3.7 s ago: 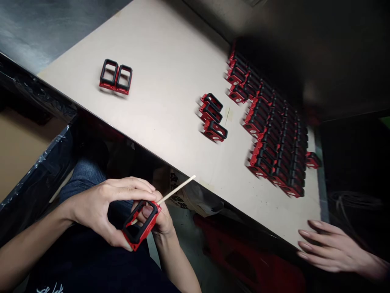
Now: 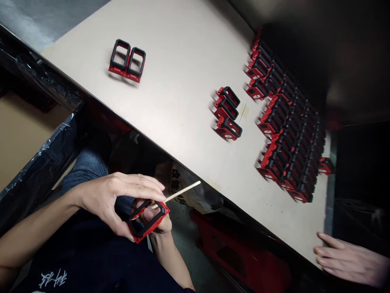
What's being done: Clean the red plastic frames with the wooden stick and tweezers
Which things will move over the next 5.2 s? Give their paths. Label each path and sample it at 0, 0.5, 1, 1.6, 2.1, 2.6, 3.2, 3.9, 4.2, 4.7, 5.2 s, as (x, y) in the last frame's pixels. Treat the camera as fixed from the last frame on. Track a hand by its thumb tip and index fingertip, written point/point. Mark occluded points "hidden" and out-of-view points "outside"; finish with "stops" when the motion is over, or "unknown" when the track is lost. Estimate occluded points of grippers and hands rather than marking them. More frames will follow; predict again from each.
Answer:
red and black plastic frame: (148, 221) (148, 222) (150, 220) (149, 219) (147, 213) (153, 215) (152, 199) (155, 193) (151, 188) stops
wooden stick: hidden hidden (174, 198) (174, 198) (182, 206) (190, 210) (206, 214) (218, 227) (225, 222) (197, 204) (189, 204)
left hand: (135, 241)/(174, 203) (136, 242)/(174, 204) (136, 240)/(175, 202) (136, 238)/(173, 202) (134, 239)/(169, 189) (141, 237)/(174, 191) (143, 226)/(162, 176) (147, 220)/(163, 173) (146, 213)/(159, 168) (147, 209)/(159, 167) (148, 214)/(159, 166)

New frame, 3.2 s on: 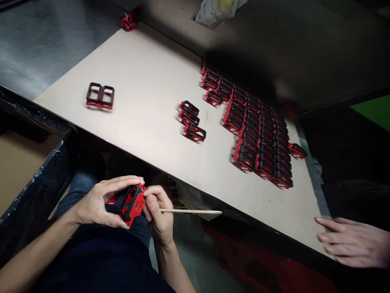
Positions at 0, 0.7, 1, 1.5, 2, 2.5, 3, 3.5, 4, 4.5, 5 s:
red and black plastic frame: (133, 203) (137, 198) (133, 194) (133, 194) (133, 194) (137, 192) (137, 191) (134, 198) stops
wooden stick: (183, 211) (190, 219) (197, 214) (172, 201) (165, 203) (161, 204) (157, 204) (170, 210) (162, 212) (160, 208) (161, 209)
left hand: (128, 232)/(139, 181) (133, 226)/(141, 179) (131, 219)/(136, 175) (132, 216)/(136, 174) (131, 218)/(134, 172) (133, 211)/(137, 177) (130, 195)/(139, 174) (121, 172)/(129, 173) (131, 190)/(140, 182) (129, 182)/(137, 176) (126, 197)/(135, 174)
right hand: (149, 194)/(141, 197) (145, 192)/(142, 206) (161, 184)/(155, 188) (140, 193)/(135, 202) (139, 196)/(133, 205) (141, 194)/(131, 200) (140, 194)/(134, 204) (140, 199)/(137, 213) (135, 202)/(135, 217) (139, 197)/(136, 211) (140, 199)/(136, 212)

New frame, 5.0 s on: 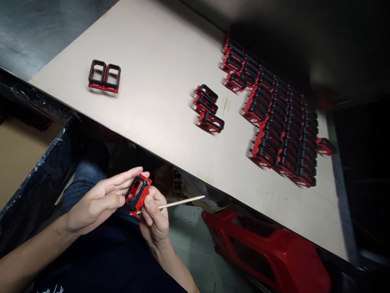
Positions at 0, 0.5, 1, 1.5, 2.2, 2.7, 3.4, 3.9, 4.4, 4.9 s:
red and black plastic frame: (138, 194) (133, 194) (133, 198) (133, 198) (133, 193) (131, 196) (134, 190) (124, 188) (132, 103) (123, 80)
wooden stick: (170, 205) (164, 240) (172, 245) (181, 214) (167, 204) (163, 207) (182, 217) (166, 249) (143, 217) (151, 207)
left hand: (132, 192)/(142, 168) (129, 198)/(136, 171) (129, 216)/(138, 168) (127, 210)/(143, 174) (127, 195)/(125, 203) (132, 174)/(125, 198) (120, 183)/(126, 182) (123, 208)/(126, 168) (130, 123)/(145, 85) (124, 94)/(131, 68)
right hand: (147, 194)/(142, 207) (140, 200)/(127, 193) (141, 197)/(131, 188) (142, 198)/(131, 207) (139, 194)/(131, 206) (134, 196)/(127, 207) (139, 191)/(133, 209) (139, 198)/(129, 192) (131, 195)/(130, 203) (140, 187)/(137, 195)

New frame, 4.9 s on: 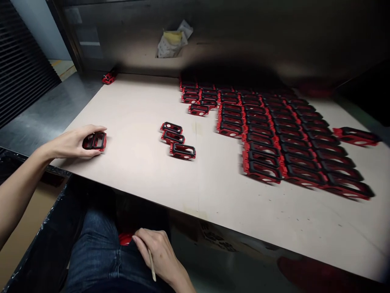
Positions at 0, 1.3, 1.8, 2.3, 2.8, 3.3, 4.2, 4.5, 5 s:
red and black plastic frame: (183, 151) (136, 182) (138, 182) (141, 206) (132, 212) (124, 225) (122, 225) (123, 228) (124, 230)
wooden stick: (151, 262) (211, 245) (207, 178) (182, 202) (164, 270) (186, 270) (173, 228) (175, 232) (178, 233)
left hand: (100, 151)/(106, 132) (143, 182)/(131, 195) (143, 181)/(132, 197) (142, 216)/(130, 221) (130, 216)/(132, 199) (117, 256)/(132, 203) (118, 253)/(130, 202) (118, 253)/(130, 205) (117, 258)/(133, 206)
right hand: (134, 234)/(135, 245) (169, 224)/(155, 217) (172, 190)/(164, 202) (146, 208)/(140, 215) (134, 223)/(124, 217) (140, 225)/(132, 219) (126, 223)/(132, 240) (126, 227)/(133, 242) (131, 223)/(135, 246)

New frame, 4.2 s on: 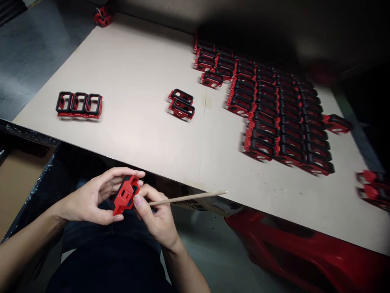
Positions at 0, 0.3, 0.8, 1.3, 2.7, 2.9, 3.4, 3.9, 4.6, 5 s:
red and black plastic frame: (126, 196) (126, 198) (127, 200) (128, 203) (123, 216) (113, 210) (109, 199) (126, 214) (135, 230) (136, 231)
wooden stick: (182, 199) (183, 202) (185, 203) (179, 197) (128, 193) (119, 183) (120, 181) (117, 180) (129, 195) (130, 197)
metal clipper-style tweezers: hidden hidden hidden hidden hidden hidden (156, 205) (153, 221) stops
left hand: (123, 221)/(138, 174) (123, 221)/(139, 177) (122, 225)/(140, 178) (120, 218)/(142, 179) (113, 249)/(136, 190) (108, 243)/(127, 184) (100, 233)/(124, 176) (123, 241)/(134, 185) (134, 251)/(146, 202) (134, 251)/(146, 205)
right hand: (132, 194)/(137, 209) (132, 199)/(138, 211) (137, 194)/(140, 214) (132, 193)/(142, 211) (124, 200)/(124, 210) (128, 200)/(126, 184) (151, 215)/(143, 193) (151, 238)/(151, 210) (152, 223)/(155, 212) (154, 223)/(155, 213)

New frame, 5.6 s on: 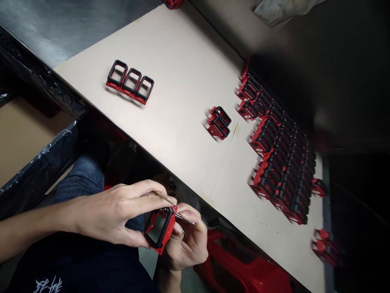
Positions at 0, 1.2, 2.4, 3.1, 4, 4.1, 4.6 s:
metal clipper-style tweezers: (180, 219) (178, 221) (177, 218) (178, 219) (184, 216) (176, 227) (170, 228)
left hand: (156, 242)/(179, 210) (152, 241)/(175, 215) (150, 230)/(175, 209) (149, 228)/(173, 205) (148, 228)/(174, 202) (148, 228)/(174, 204) (144, 226)/(176, 209)
right hand: (176, 222)/(179, 213) (175, 221)/(176, 213) (175, 222)/(179, 214) (174, 219)/(177, 211) (183, 221)/(191, 219) (174, 226)/(183, 223) (168, 230)/(176, 223)

